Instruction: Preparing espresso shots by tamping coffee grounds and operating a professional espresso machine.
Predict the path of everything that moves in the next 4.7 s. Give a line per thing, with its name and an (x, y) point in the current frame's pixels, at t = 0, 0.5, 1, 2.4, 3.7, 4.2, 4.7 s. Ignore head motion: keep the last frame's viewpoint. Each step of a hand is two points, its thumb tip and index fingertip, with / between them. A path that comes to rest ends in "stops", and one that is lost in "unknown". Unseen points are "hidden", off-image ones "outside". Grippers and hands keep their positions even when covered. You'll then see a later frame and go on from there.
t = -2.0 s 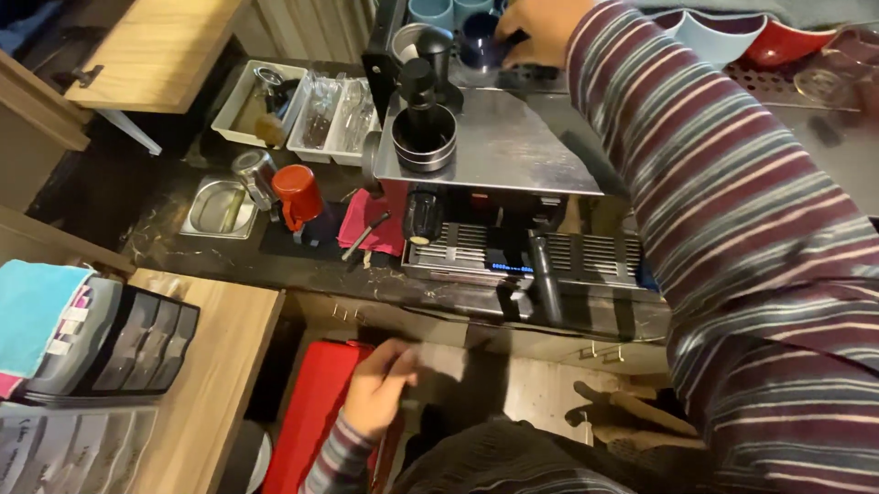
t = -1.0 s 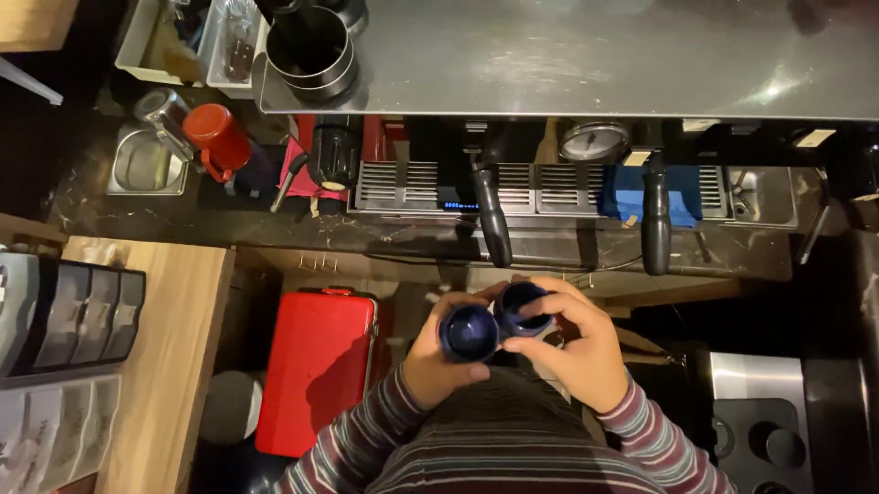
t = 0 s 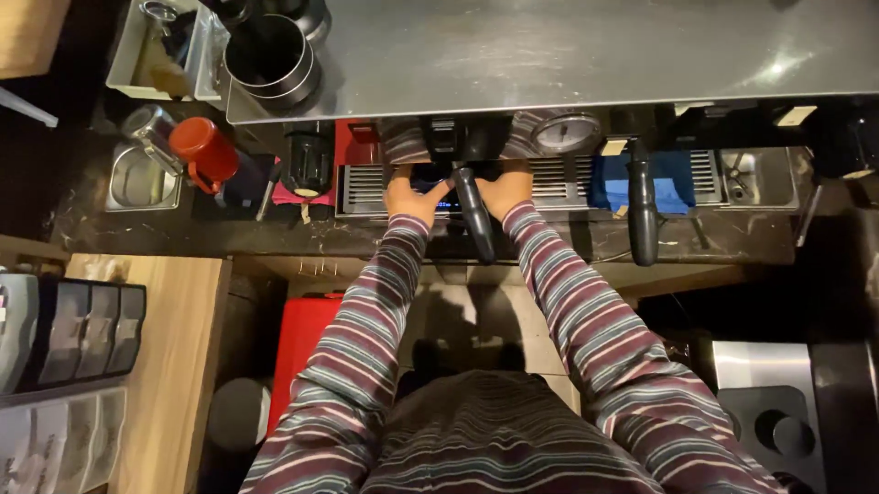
left hand: (454, 185)/(415, 167) (453, 179)/(425, 169) (451, 190)/(426, 177) (435, 189)/(441, 167) (451, 124)/(456, 114) (447, 120)/(443, 124) (441, 112)/(448, 118)
right hand: (470, 172)/(489, 157) (463, 177)/(483, 171) (464, 169)/(485, 166) (487, 215)/(508, 184) (436, 250)/(428, 208) (424, 234)/(419, 227) (423, 236)/(420, 230)

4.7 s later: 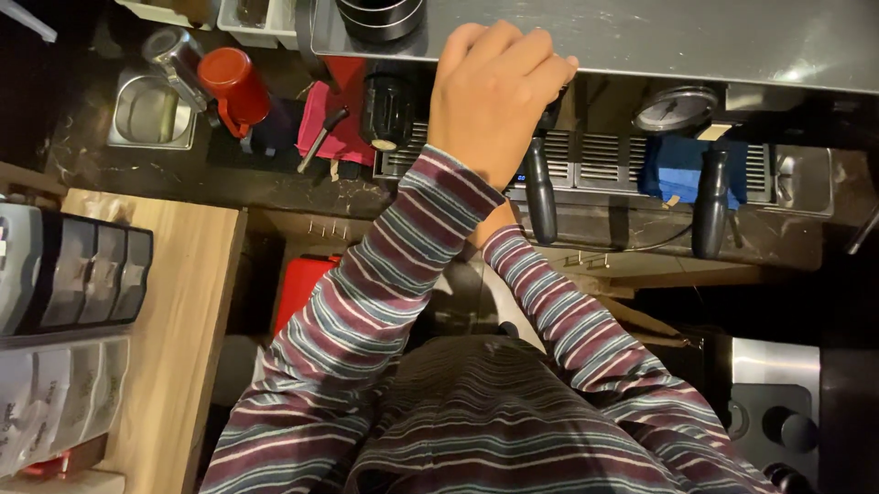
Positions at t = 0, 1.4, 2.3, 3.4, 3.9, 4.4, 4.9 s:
left hand: (552, 65)/(562, 72) (564, 62)/(549, 87) (550, 136)/(564, 90) (394, 294)/(388, 269) (478, 263)/(473, 228) (466, 265)/(470, 219) (467, 260)/(473, 225)
right hand: (456, 205)/(452, 198) (460, 223)/(462, 222) (458, 237)/(466, 229) (523, 263)/(538, 221) (504, 270)/(532, 227) (503, 277)/(515, 224) (506, 280)/(513, 218)

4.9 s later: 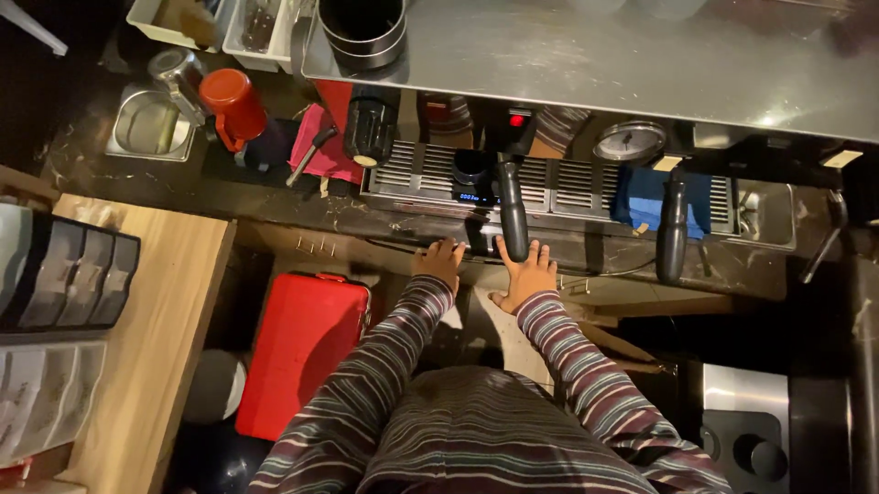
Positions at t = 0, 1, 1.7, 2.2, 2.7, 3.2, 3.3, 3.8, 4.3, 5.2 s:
right hand: (492, 299)/(500, 239) (507, 305)/(506, 260) (512, 305)/(503, 259) (495, 301)/(508, 246) (488, 290)/(503, 233) (489, 294)/(503, 238) (489, 294)/(502, 238) (495, 295)/(503, 239) stops

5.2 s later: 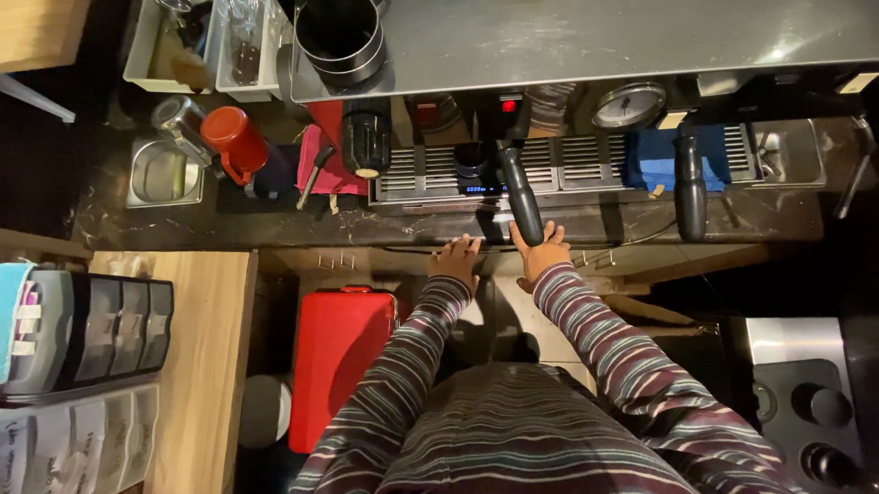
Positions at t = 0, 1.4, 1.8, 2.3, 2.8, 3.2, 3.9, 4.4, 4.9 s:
left hand: (475, 279)/(477, 240) (478, 277)/(477, 241) (474, 277)/(478, 241) (468, 276)/(478, 241) (467, 276)/(476, 241) (477, 280)/(477, 243) (480, 281)/(478, 244) (478, 281)/(474, 244) (493, 235)/(487, 215)
right hand: (518, 285)/(513, 223) (521, 287)/(513, 228) (517, 285)/(511, 229) (508, 285)/(514, 232) (504, 285)/(513, 231) (508, 289)/(513, 230) (516, 295)/(516, 234) (493, 198)/(509, 136) (476, 155)/(515, 85)

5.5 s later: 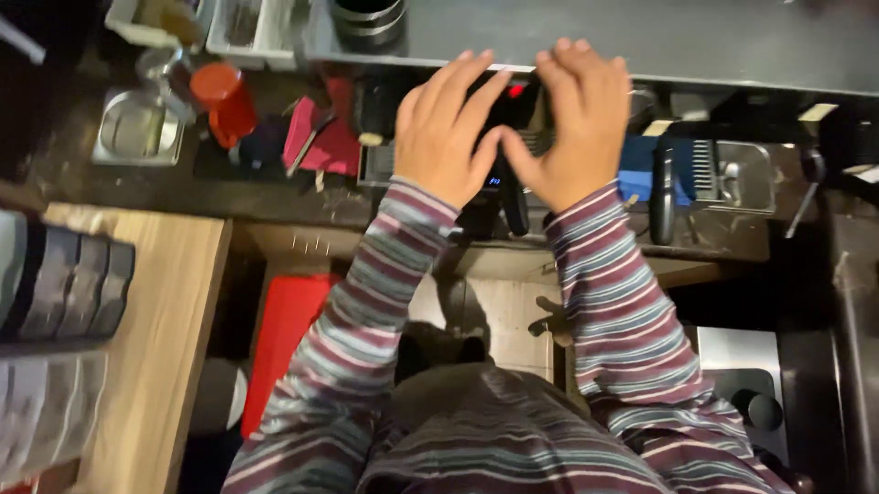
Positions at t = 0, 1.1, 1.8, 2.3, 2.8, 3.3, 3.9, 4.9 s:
left hand: (497, 126)/(505, 74) (490, 126)/(504, 72) (484, 128)/(502, 74) (480, 126)/(502, 77) (479, 127)/(501, 75) (478, 128)/(501, 74) (479, 129)/(500, 75) (478, 166)/(497, 135)
right hand: (500, 122)/(540, 62) (513, 113)/(537, 65) (518, 107)/(538, 68) (520, 109)/(539, 69) (518, 108)/(540, 67) (518, 106)/(538, 67) (517, 107)/(538, 68) (543, 134)/(556, 91)

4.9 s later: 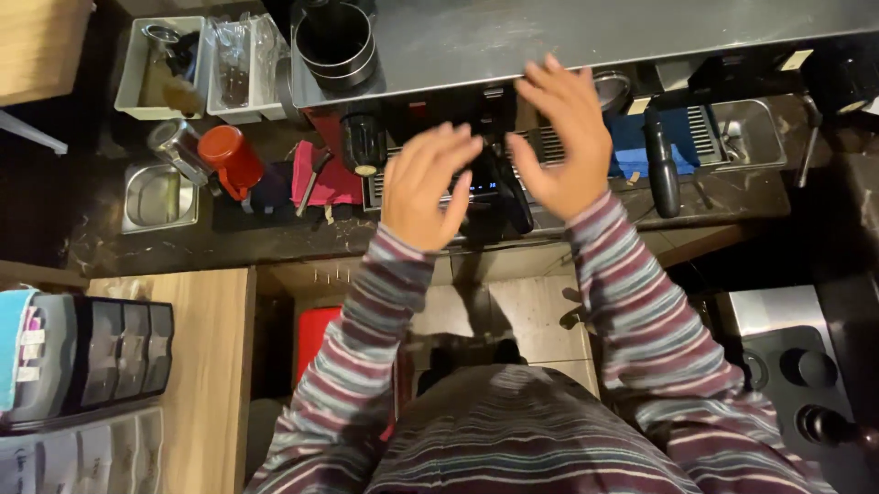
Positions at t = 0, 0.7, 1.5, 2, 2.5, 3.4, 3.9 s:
left hand: (465, 175)/(476, 144) (473, 275)/(468, 260) (468, 260)/(465, 243) (464, 262)/(462, 242) (454, 262)/(449, 248) (462, 266)/(463, 254) (462, 274)/(460, 264)
right hand: (518, 135)/(522, 94) (527, 225)/(523, 213) (519, 223)/(516, 212) (593, 168)/(586, 159) (687, 198)/(689, 165) (734, 60)/(752, 34) (719, 64)/(745, 37)

